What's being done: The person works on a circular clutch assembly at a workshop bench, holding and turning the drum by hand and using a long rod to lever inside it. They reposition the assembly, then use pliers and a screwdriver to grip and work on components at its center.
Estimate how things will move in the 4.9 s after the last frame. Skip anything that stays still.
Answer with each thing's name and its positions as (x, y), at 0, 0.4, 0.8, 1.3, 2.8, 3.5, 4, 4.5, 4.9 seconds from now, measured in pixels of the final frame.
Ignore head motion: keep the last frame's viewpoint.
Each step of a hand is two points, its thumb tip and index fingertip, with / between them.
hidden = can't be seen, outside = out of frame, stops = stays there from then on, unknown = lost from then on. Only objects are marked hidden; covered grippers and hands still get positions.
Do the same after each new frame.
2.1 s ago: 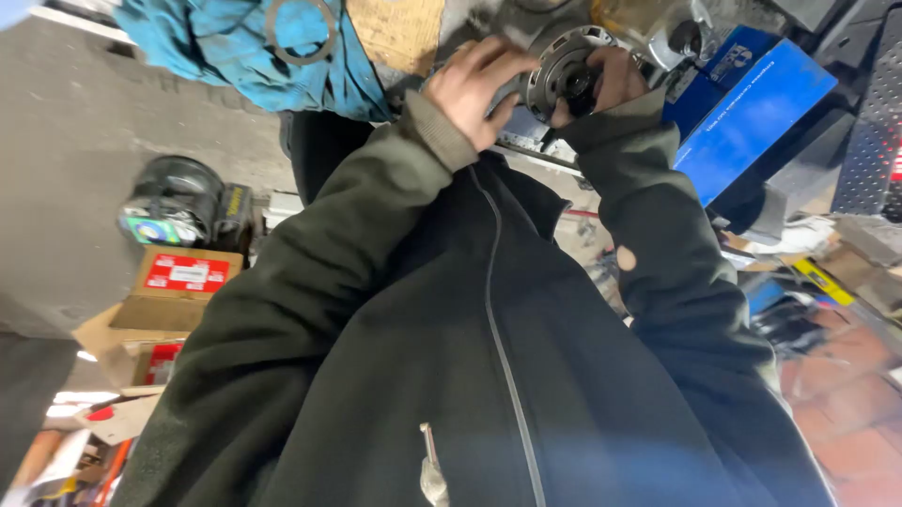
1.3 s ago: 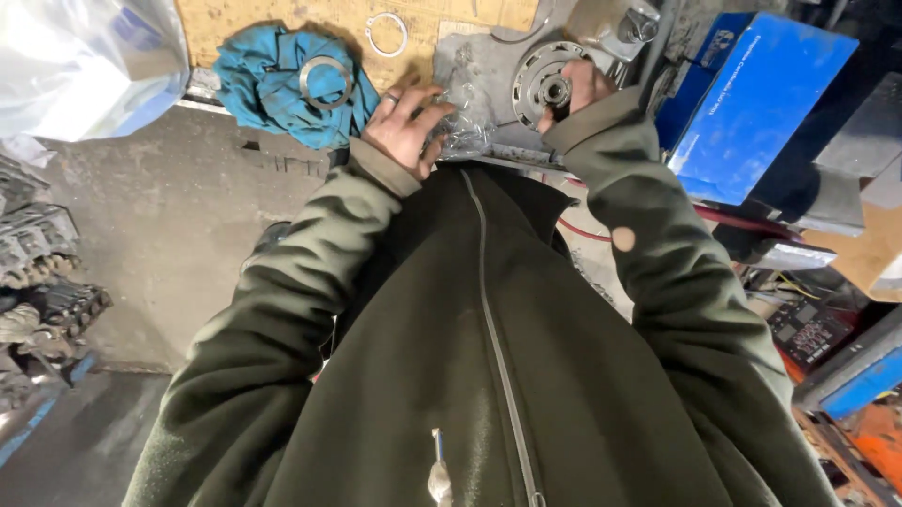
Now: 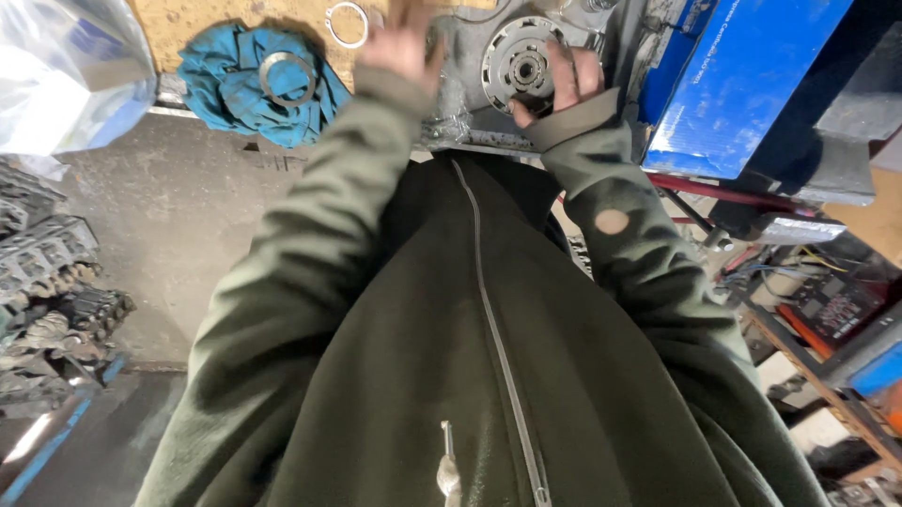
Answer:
round metal clutch drum: (524, 66) (533, 81) (533, 81) (533, 81) (539, 113) (543, 114) (542, 111) (546, 104) (533, 111)
large thin metal snap ring: hidden hidden (338, 89) (532, 100) (540, 110) (545, 112) hidden hidden hidden
right hand: (518, 110)/(552, 45) (559, 140)/(581, 100) (557, 137)/(580, 105) (570, 129)/(600, 99) (565, 111)/(570, 109) (570, 108)/(574, 107) (584, 111)/(591, 106) (579, 99)/(587, 97) (556, 124)/(563, 130)

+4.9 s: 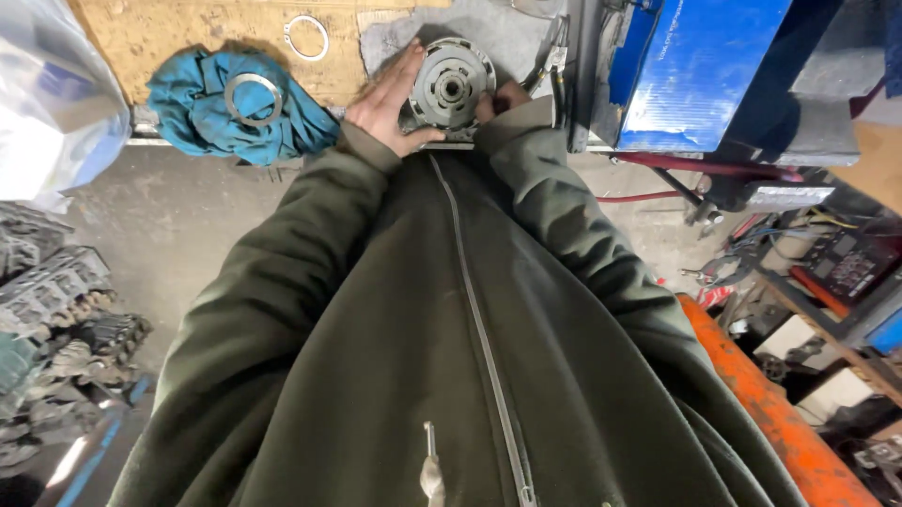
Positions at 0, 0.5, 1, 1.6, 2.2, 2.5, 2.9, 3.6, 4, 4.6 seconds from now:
round metal clutch drum: (452, 85) (452, 86) (443, 82) (435, 82) (432, 78) (438, 75) (439, 81) (438, 96) (441, 93) (443, 86)
left hand: (440, 140)/(416, 50) (434, 140)/(420, 55) (427, 136)/(418, 54) (419, 129)/(420, 55) (418, 129)/(426, 62) (426, 121)/(418, 37) (421, 121)/(424, 37) (403, 101)/(403, 67) (405, 76)/(400, 59) (399, 97)/(393, 71)
right hand: (482, 97)/(493, 102) (483, 97)/(488, 103) (449, 136)/(436, 59) (448, 127)/(433, 50) (444, 126)/(438, 56) (443, 128)/(438, 49) (438, 129)/(438, 50) (442, 145)/(441, 56) (478, 84)/(482, 63) (486, 54)/(489, 47)

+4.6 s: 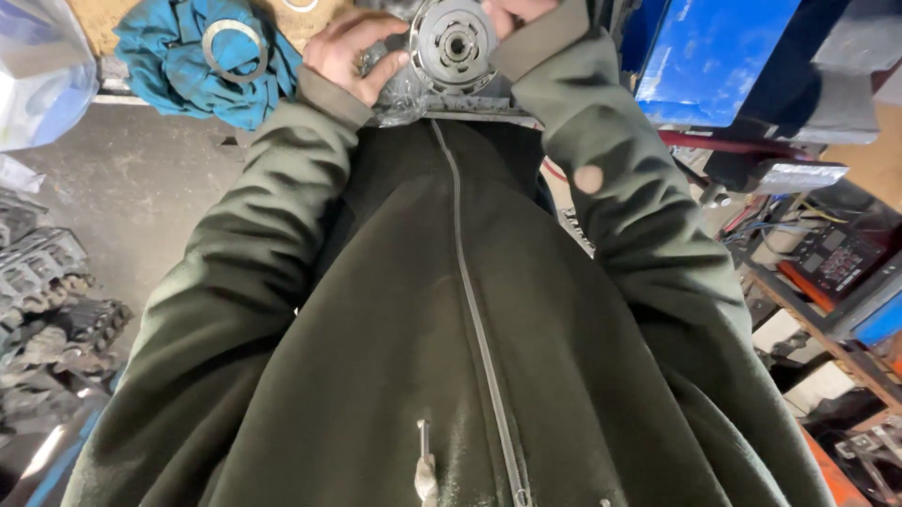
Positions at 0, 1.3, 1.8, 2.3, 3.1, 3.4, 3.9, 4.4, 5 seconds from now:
round metal clutch drum: (454, 45) (452, 39) (451, 50) (445, 44) (450, 58) (448, 50) (451, 59) (447, 53) (442, 71)
left hand: (405, 56)/(400, 25) (410, 55)/(397, 18) (416, 64)/(401, 23) (411, 70)/outside (413, 86)/(430, 11) (412, 89)/(428, 19) stops
right hand: (505, 9)/outside (491, 17)/(496, 11) (489, 26)/(488, 11) (463, 84)/(474, 7) (471, 112)/(486, 17) (470, 110)/(478, 13) (473, 116)/(490, 7) (476, 111)/(471, 8) (462, 122)/(467, 31)

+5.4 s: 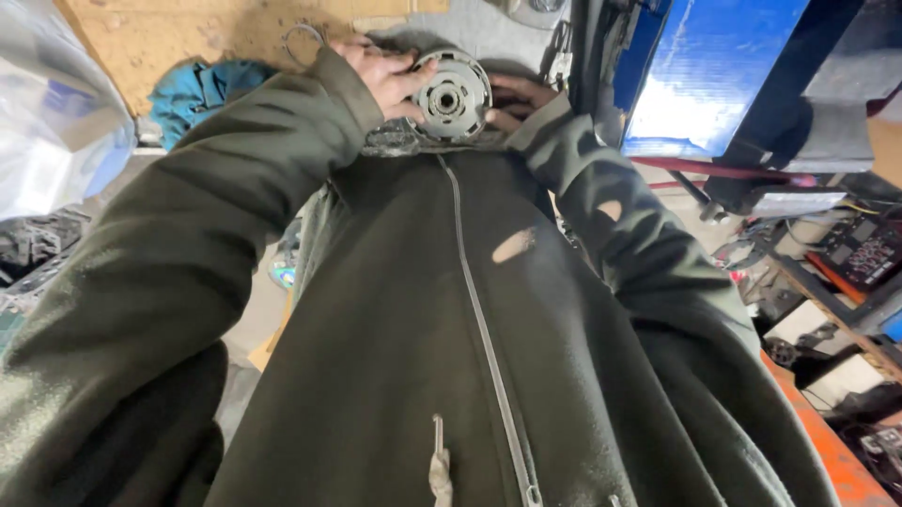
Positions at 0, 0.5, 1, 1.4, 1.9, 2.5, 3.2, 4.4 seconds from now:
round metal clutch drum: (448, 96) (455, 98) (454, 93) (450, 88) (449, 90) (453, 91) (468, 83) (471, 86)
left hand: (419, 123)/(434, 65) (425, 121)/(437, 63) (423, 128)/(434, 61) (420, 131)/(431, 54) (413, 127)/(432, 62) (409, 105)/(430, 65) (433, 99)/(448, 54) (435, 99)/(449, 60)
right hand: (489, 121)/(491, 81) (496, 130)/(491, 82) (491, 125)/(489, 74) (470, 140)/(489, 59) (451, 152)/(500, 61) (446, 151)/(497, 70) (459, 133)/(516, 59) (461, 130)/(516, 57)

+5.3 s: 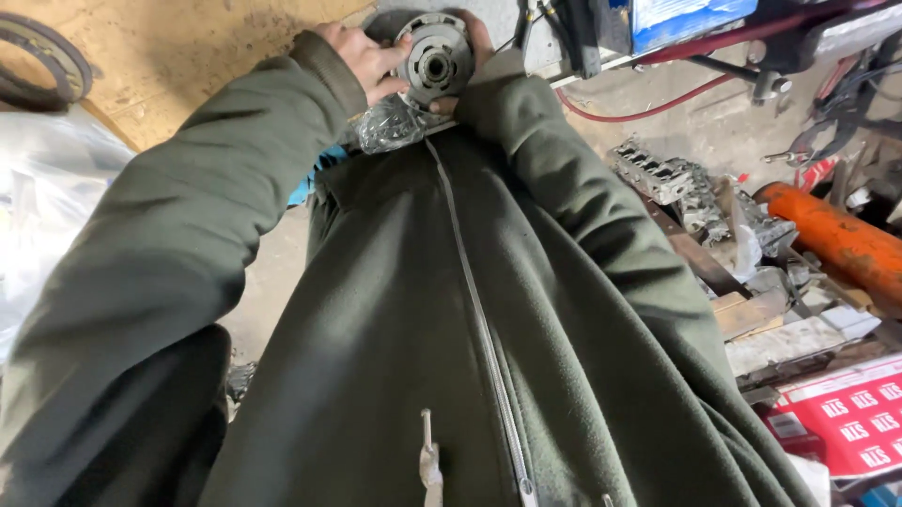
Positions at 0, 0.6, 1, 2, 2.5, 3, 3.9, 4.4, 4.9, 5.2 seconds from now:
round metal clutch drum: (435, 62) (431, 60) (435, 66) (429, 89) (412, 84) (417, 92) (441, 83) (442, 93) (454, 99) (452, 97)
left hand: (403, 83)/(408, 35) (405, 54)/(382, 26) (403, 39)/(386, 35) (393, 55)/(384, 54) (410, 52)/(386, 48) (408, 57)/(389, 48) (446, 110)/(456, 55) (456, 128)/(466, 59) (445, 127)/(472, 54) (445, 131)/(470, 55)
right hand: (437, 105)/(462, 4) (433, 107)/(463, 7) (428, 109)/(456, 13) (454, 69)/(450, 49) (441, 61)/(435, 60) (459, 62)/(456, 55) (472, 102)/(470, 67) (474, 115)/(474, 77) (474, 131)/(485, 68) (472, 134)/(485, 69)

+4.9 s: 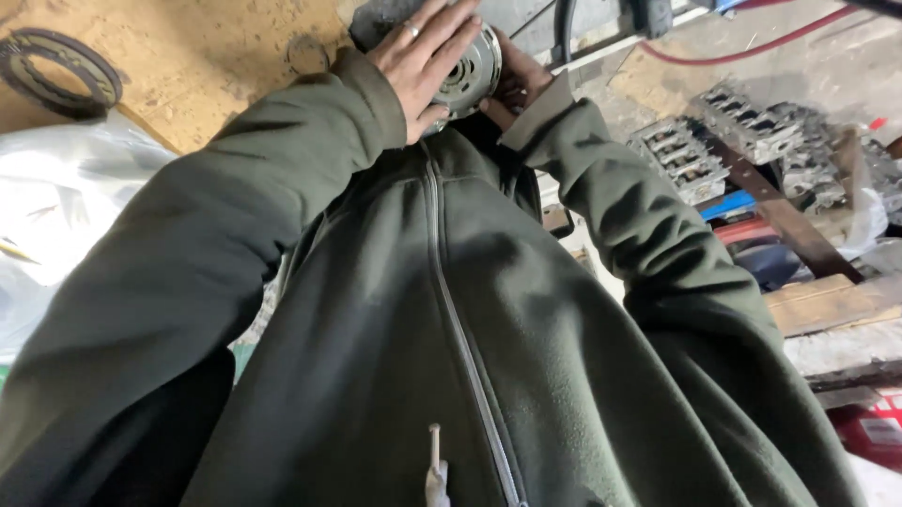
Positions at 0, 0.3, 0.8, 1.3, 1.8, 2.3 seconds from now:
round metal clutch drum: (458, 66) (457, 63) (454, 54) (445, 59) (434, 51) (434, 61)
left hand: (450, 101)/(471, 14) (450, 105)/(469, 15) (443, 89)/(466, 10) (439, 96)/(468, 21) (440, 49)/(446, 7) (440, 59)/(456, 16)
right hand: (486, 99)/(494, 23) (483, 103)/(495, 24) (471, 91)/(493, 13) (463, 92)/(478, 17) (456, 94)/(473, 14) (465, 90)/(470, 17)

